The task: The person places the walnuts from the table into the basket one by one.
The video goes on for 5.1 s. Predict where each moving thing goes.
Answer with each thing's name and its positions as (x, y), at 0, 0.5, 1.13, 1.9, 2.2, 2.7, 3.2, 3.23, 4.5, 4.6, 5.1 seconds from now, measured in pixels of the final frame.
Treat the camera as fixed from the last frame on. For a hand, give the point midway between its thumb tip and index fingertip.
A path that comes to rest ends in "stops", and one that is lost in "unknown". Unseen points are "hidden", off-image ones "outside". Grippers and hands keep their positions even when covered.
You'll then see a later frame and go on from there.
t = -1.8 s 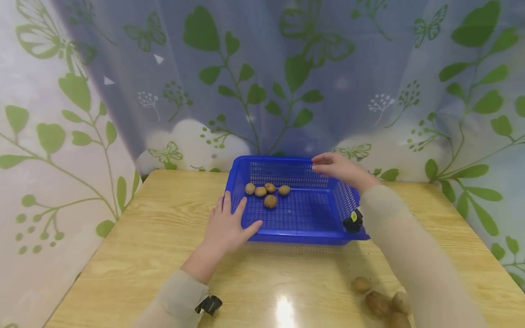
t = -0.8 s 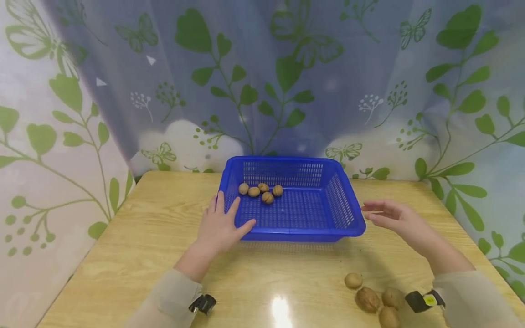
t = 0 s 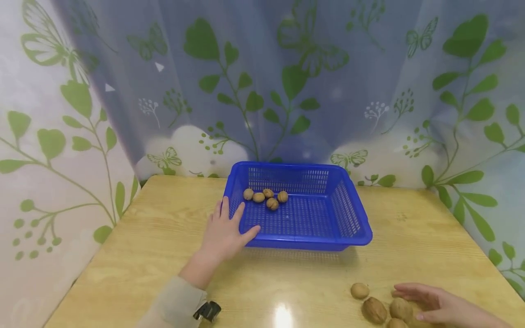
light brown wrinkled walnut: (401, 309) (401, 309) (401, 287) (404, 243) (382, 225) (349, 194) (317, 174) (316, 174) (286, 221) stops
right hand: (397, 292) (395, 296) (394, 277) (398, 236) (379, 219) (344, 192) (315, 175) (315, 176) (352, 200) (358, 207) (380, 257)

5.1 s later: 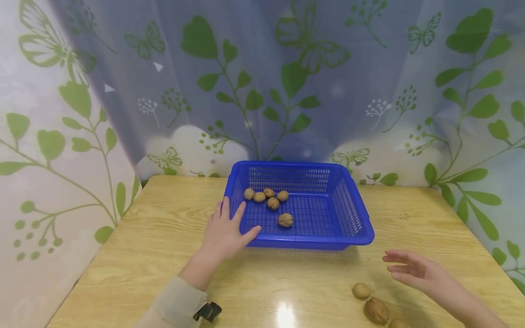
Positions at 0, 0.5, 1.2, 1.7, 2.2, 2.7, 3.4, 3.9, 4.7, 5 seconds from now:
large dark brown walnut: (376, 311) (376, 311) (377, 310) (387, 286) (387, 261) (358, 228) (324, 191) (310, 174) (297, 204) (297, 204)
right hand: (382, 257) (373, 292) (372, 299) (383, 276) (385, 251) (356, 220) (323, 187) (310, 171) (307, 166) (315, 163)

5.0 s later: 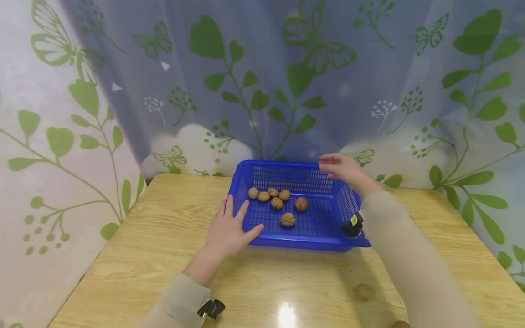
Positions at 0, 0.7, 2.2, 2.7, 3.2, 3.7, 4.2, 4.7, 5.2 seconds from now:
small tan walnut: (363, 292) (363, 292) (363, 292) (363, 292) (363, 292) (365, 288) (374, 262) (373, 240) (355, 214)
right hand: (319, 163) (356, 209) (361, 278) (357, 281) (355, 285) (358, 282) (367, 257) (367, 233) (350, 211)

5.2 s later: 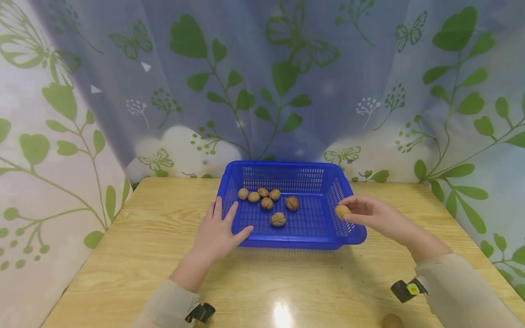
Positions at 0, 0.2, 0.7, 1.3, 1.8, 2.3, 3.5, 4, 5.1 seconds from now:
small tan walnut: (342, 211) (332, 201) (315, 183) (302, 174) (284, 192) stops
round golden brown walnut: (391, 322) (391, 322) (391, 322) (391, 322) (391, 322) (391, 322) (391, 322) (391, 322) (382, 272)
right hand: (338, 209) (328, 199) (310, 182) (298, 175) (302, 170) (319, 177) (371, 252) (379, 305) (373, 262)

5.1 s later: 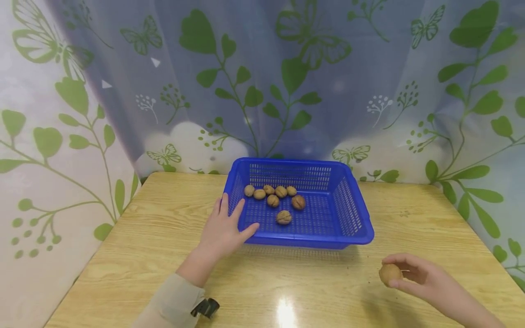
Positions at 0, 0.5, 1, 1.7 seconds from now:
round golden brown walnut: (390, 274) (382, 251) (355, 220) (325, 184)
right hand: (380, 263) (373, 242) (348, 214) (318, 180)

